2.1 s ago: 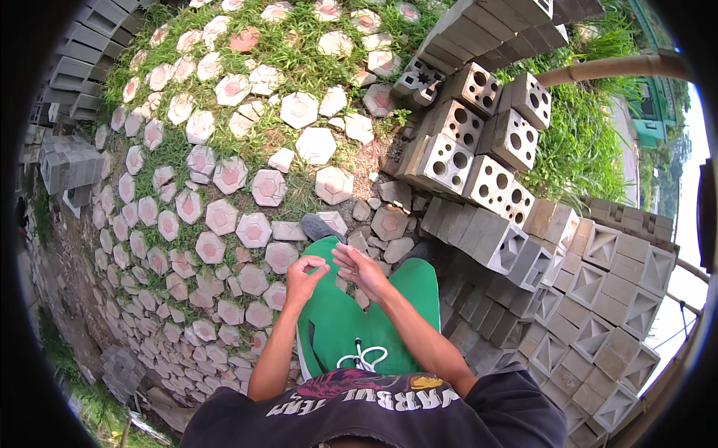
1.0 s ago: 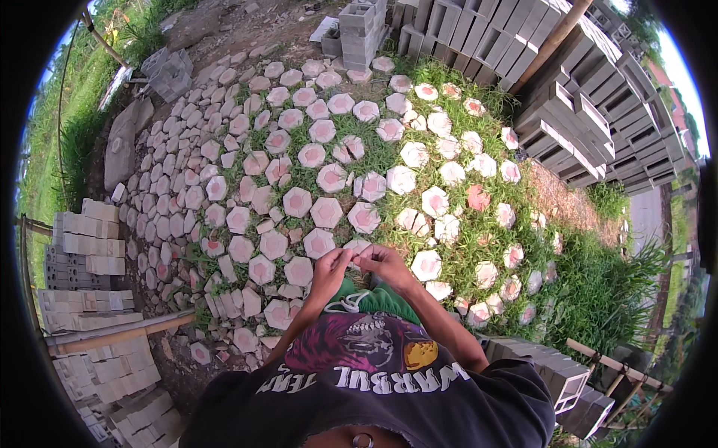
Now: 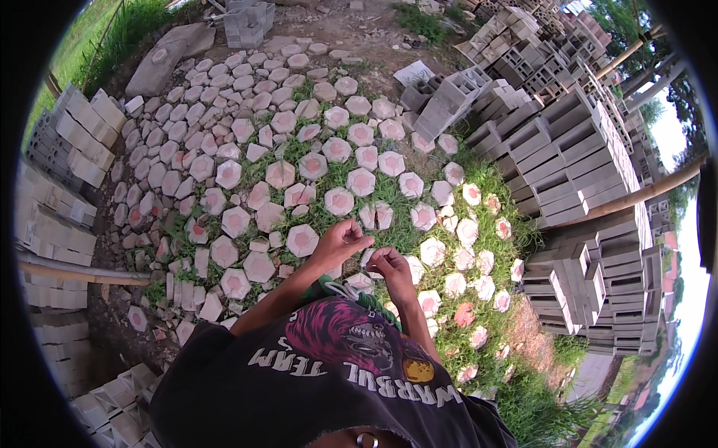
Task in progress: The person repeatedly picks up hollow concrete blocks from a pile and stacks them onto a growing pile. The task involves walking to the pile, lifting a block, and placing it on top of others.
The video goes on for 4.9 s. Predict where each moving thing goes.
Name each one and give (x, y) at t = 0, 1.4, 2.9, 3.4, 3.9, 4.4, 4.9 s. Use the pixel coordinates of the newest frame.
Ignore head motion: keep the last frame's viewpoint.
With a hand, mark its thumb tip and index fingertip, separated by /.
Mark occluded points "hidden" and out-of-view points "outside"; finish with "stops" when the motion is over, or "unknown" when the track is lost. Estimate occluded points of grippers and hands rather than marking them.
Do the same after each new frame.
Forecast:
left hand: (371, 241)/(357, 242) (318, 113)/(311, 117) (242, 67)/(239, 71) (233, 39)/(232, 41) (240, 23)/(238, 26) (232, 12)/(231, 15) (219, 8)/(217, 11)
right hand: (377, 255)/(374, 257) (357, 100)/(352, 104) (262, 42)/(261, 47) (248, 25)/(247, 28) (254, 22)/(256, 23) (245, 10)/(250, 12) (235, 1)/(238, 2)

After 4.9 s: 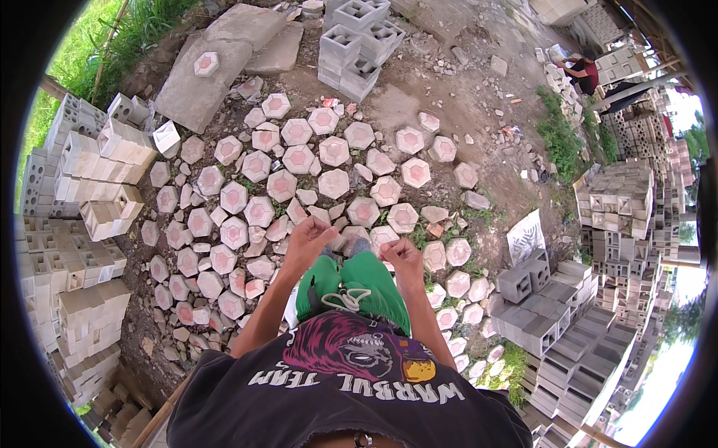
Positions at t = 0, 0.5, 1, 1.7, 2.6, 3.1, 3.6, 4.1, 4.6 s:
left hand: (335, 231)/(330, 233) (335, 200)/(332, 203) (371, 138)/(368, 140) (370, 64)/(367, 65) (307, 25)/(308, 29) (298, 6)/(296, 10) outside (338, 7)/(331, 9) (329, 28)/(327, 40)
right hand: (384, 246)/(391, 253) (375, 193)/(381, 203) (417, 126)/(414, 139) (400, 71)/(395, 77) (335, 20)/(333, 25) outside/(338, 1) (370, 16)/(366, 18) (365, 26)/(362, 29) (347, 51)/(358, 58)

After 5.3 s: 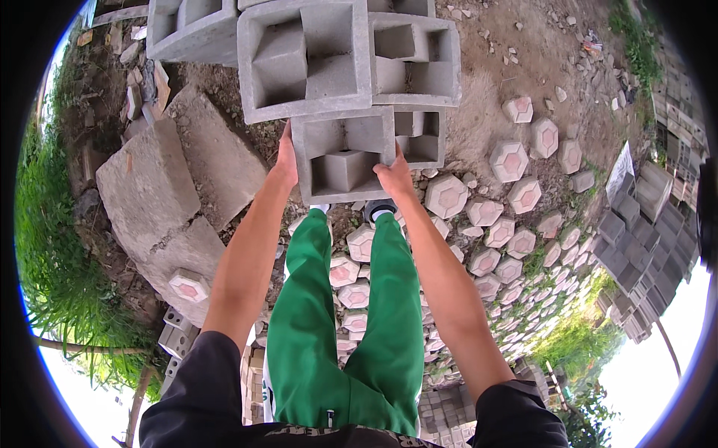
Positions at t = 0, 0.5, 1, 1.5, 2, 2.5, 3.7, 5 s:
gray square hollow concrete block: (344, 156) (349, 174) (351, 174) (351, 176) (339, 247) (351, 343) (540, 405) (610, 333)
left hand: (292, 121)/(316, 123) (298, 156)/(321, 153) (299, 133)/(315, 137) (300, 137)/(308, 141) (264, 226)/(279, 229) (213, 278)/(258, 296) (615, 326)/(595, 345) (638, 276)/(629, 291)
right hand: (379, 167)/(392, 142) (383, 184)/(394, 155) (409, 176)/(393, 181) (402, 177)/(385, 174) (406, 227)/(391, 229) (445, 315)/(422, 303) (525, 402)/(526, 396) (573, 363)/(582, 347)

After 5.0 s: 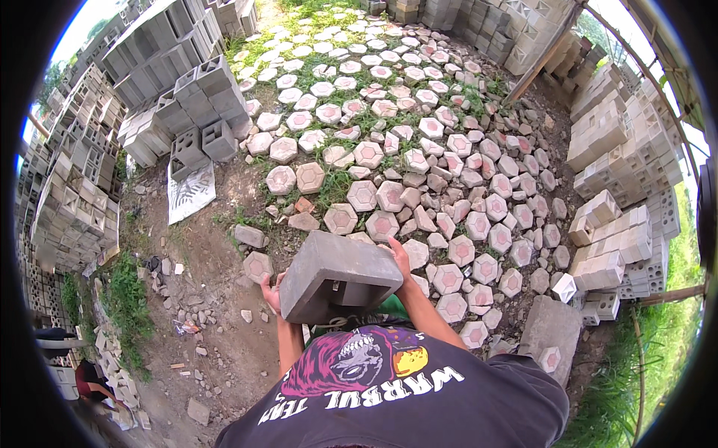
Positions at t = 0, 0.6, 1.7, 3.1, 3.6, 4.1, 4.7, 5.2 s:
gray square hollow concrete block: (339, 278) (358, 189) (354, 96) (390, 28) (374, 6) (378, 2) outside outside
left hand: (266, 276)/(286, 273) (280, 178)/(302, 177) (305, 80)/(322, 83) (357, 17)/(367, 18) outside/(356, 1) outside outside outside
right hand: (392, 237)/(373, 247) (414, 163)/(395, 171) (408, 92)/(389, 93) (429, 33)/(416, 30) (407, 9)/(395, 8) (407, 1)/(396, 1) outside outside

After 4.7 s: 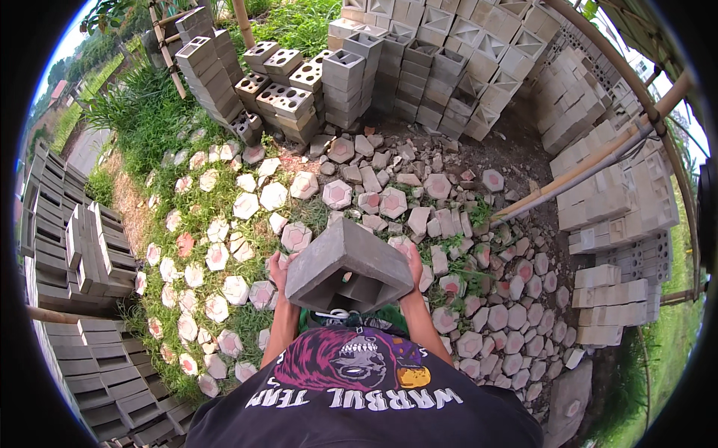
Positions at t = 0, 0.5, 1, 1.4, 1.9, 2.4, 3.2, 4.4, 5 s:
gray square hollow concrete block: (348, 269) (367, 206) (346, 131) (338, 123) (353, 105) (369, 98) (346, 77) (346, 71) (342, 81)
left hand: (275, 252)/(300, 253) (312, 173)/(332, 181) (294, 119)/(313, 121) (285, 121)/(306, 116) (303, 106)/(321, 103) (323, 93)/(334, 91) (317, 69)/(323, 72) (316, 67)/(324, 68) (327, 49)/(326, 58)
right hand: (414, 244)/(390, 243) (431, 204)/(409, 199) (400, 118)/(376, 120) (388, 104)/(367, 110) (394, 85)/(376, 91) (400, 85)/(392, 89) (373, 68)/(367, 76) (369, 61)/(365, 67) (368, 70)/(361, 79)

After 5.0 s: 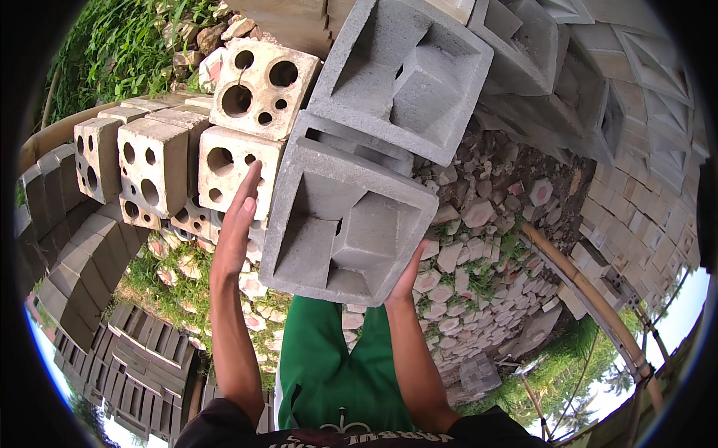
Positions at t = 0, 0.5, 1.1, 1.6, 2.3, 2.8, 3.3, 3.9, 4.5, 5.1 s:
gray square hollow concrete block: (346, 224) (343, 227) (341, 214) (342, 207) (333, 198) (335, 193) (363, 202) (363, 202) hidden hidden
left hand: (255, 200)/(259, 169) (270, 177)/(280, 158) (259, 150)/(282, 156) (259, 135)/(290, 143) (245, 123)/(272, 121) (227, 129)/(249, 124) (234, 239)/(223, 207) (419, 326)/(408, 334) (458, 382)/(453, 386) (471, 401)/(470, 399)
right hand: (426, 240)/(399, 221) (420, 246)/(393, 226) (420, 233)/(393, 210) (427, 215)/(393, 192) (417, 209)/(400, 176) (413, 199)/(399, 171) (380, 257)/(363, 226) (428, 333)/(423, 318) (423, 384)/(417, 381) (454, 411)/(446, 409)

